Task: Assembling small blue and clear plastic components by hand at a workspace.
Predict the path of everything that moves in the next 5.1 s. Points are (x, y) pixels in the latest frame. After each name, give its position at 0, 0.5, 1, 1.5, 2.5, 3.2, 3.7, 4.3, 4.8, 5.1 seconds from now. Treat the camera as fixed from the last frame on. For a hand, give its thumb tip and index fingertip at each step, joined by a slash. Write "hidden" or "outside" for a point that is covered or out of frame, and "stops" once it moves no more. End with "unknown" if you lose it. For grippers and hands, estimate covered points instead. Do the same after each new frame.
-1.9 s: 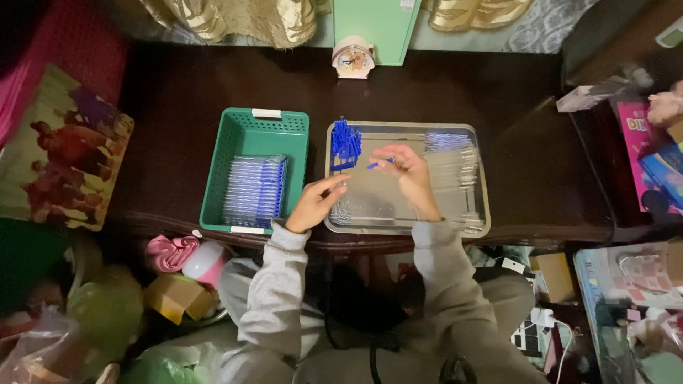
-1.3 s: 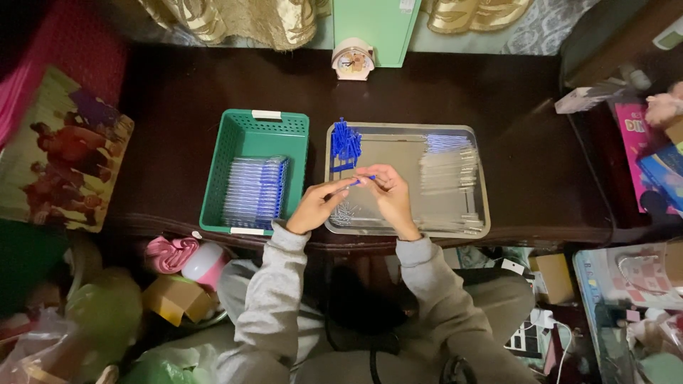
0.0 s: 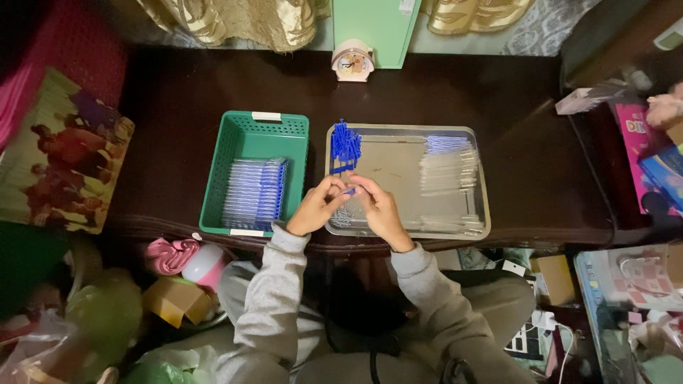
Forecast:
blue plastic pen top: (350, 191) (351, 192) (363, 191) (274, 178) hidden hidden hidden hidden hidden hidden
clear pen barrel: (332, 196) (331, 197) (342, 191) (255, 179) hidden hidden hidden hidden hidden hidden
left hand: (346, 199)/(345, 189) (348, 200)/(345, 190) (329, 196)/(337, 192) (245, 186)/(251, 187) (248, 192)/(255, 190) (247, 191)/(252, 190) (247, 191)/(253, 190) (251, 191)/(255, 189) (272, 192)/(264, 183) (273, 192)/(264, 184)
right hand: (357, 188)/(348, 176) (357, 190)/(349, 177) (365, 197)/(362, 180) (397, 189)/(397, 175) (414, 194)/(414, 182) (415, 197)/(414, 187) (420, 197)/(419, 189) stops

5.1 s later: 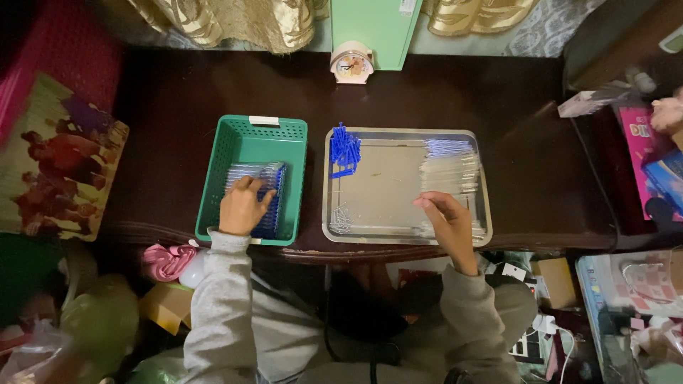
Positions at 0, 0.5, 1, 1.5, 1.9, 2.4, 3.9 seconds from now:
right hand: (423, 201)/(420, 195) (423, 202)/(421, 197) (422, 203)/(420, 198) (423, 202)/(421, 197) (423, 205)/(422, 200) (423, 204)/(421, 199) (443, 204)/(440, 199)

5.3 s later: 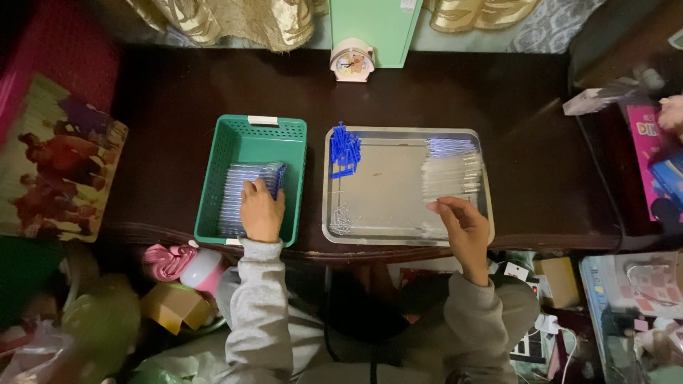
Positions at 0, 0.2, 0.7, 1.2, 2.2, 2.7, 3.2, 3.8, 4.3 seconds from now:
clear pen barrel: hidden hidden hidden hidden hidden (453, 195) (403, 176) (331, 201) (331, 202)
left hand: (282, 194)/(264, 190) (282, 194)/(264, 191) (283, 195)/(263, 191) (288, 187)/(265, 181) (450, 208)/(449, 198) (445, 202)/(448, 195) (401, 179)/(408, 171) (337, 208)/(340, 197) (337, 207)/(341, 198)
right hand: (439, 204)/(438, 199) (439, 206)/(438, 201) (441, 207)/(439, 201) (445, 207)/(443, 202) (452, 209)/(449, 203) (454, 210)/(452, 204) (435, 211)/(433, 206) (348, 235)/(345, 220) (352, 234)/(349, 225)

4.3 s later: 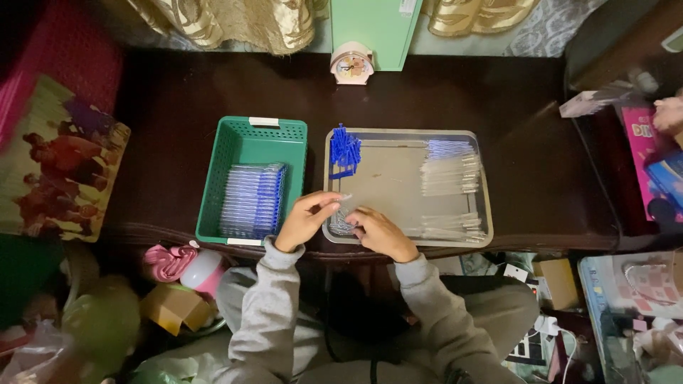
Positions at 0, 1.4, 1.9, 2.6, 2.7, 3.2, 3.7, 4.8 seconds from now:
small metal spring: hidden (353, 222) (363, 196) (358, 199) (358, 199) (356, 198) hidden hidden
right hand: (354, 234)/(351, 226) (361, 229)/(355, 223) (369, 196)/(364, 193) (364, 200)/(360, 197) (364, 200)/(360, 197) (363, 201)/(361, 190) (409, 163)/(400, 156) (447, 141)/(446, 148)

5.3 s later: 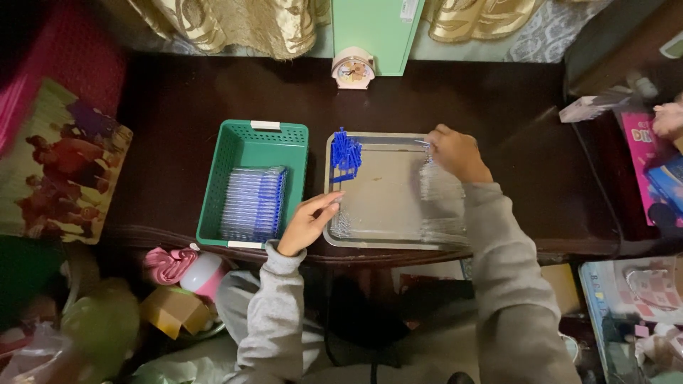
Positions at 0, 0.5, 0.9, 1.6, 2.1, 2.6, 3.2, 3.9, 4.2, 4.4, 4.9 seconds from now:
thin pen ink refill: (429, 142) (377, 188) (366, 195) (345, 204) (341, 204) (340, 204) stops
right hand: (434, 146)/(433, 145) (373, 194)/(371, 192) (367, 199)/(365, 197) (364, 202)/(356, 185) (373, 174)/(370, 154) (358, 156)/(361, 144) (352, 149)/(356, 147) (353, 146)/(353, 142) (358, 140)/(355, 134) (362, 142)/(361, 134) (351, 140)/(349, 131)

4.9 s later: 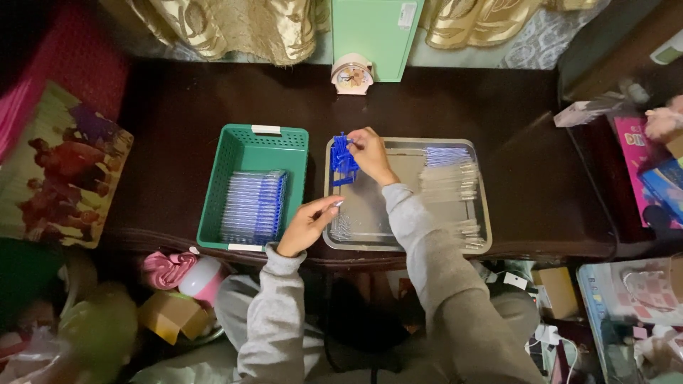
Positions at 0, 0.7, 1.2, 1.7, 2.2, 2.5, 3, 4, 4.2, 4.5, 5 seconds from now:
blue plastic pen top: (349, 143) (348, 144) (364, 166) (362, 185) (361, 191) (361, 191) (359, 193) (342, 204) stops
right hand: (350, 146)/(348, 137) (346, 147)/(347, 141) (359, 163)/(369, 154) (359, 183)/(368, 176) (360, 185)/(368, 181) (360, 186)/(369, 182) (359, 186)/(368, 183) (349, 202)/(348, 195) stops

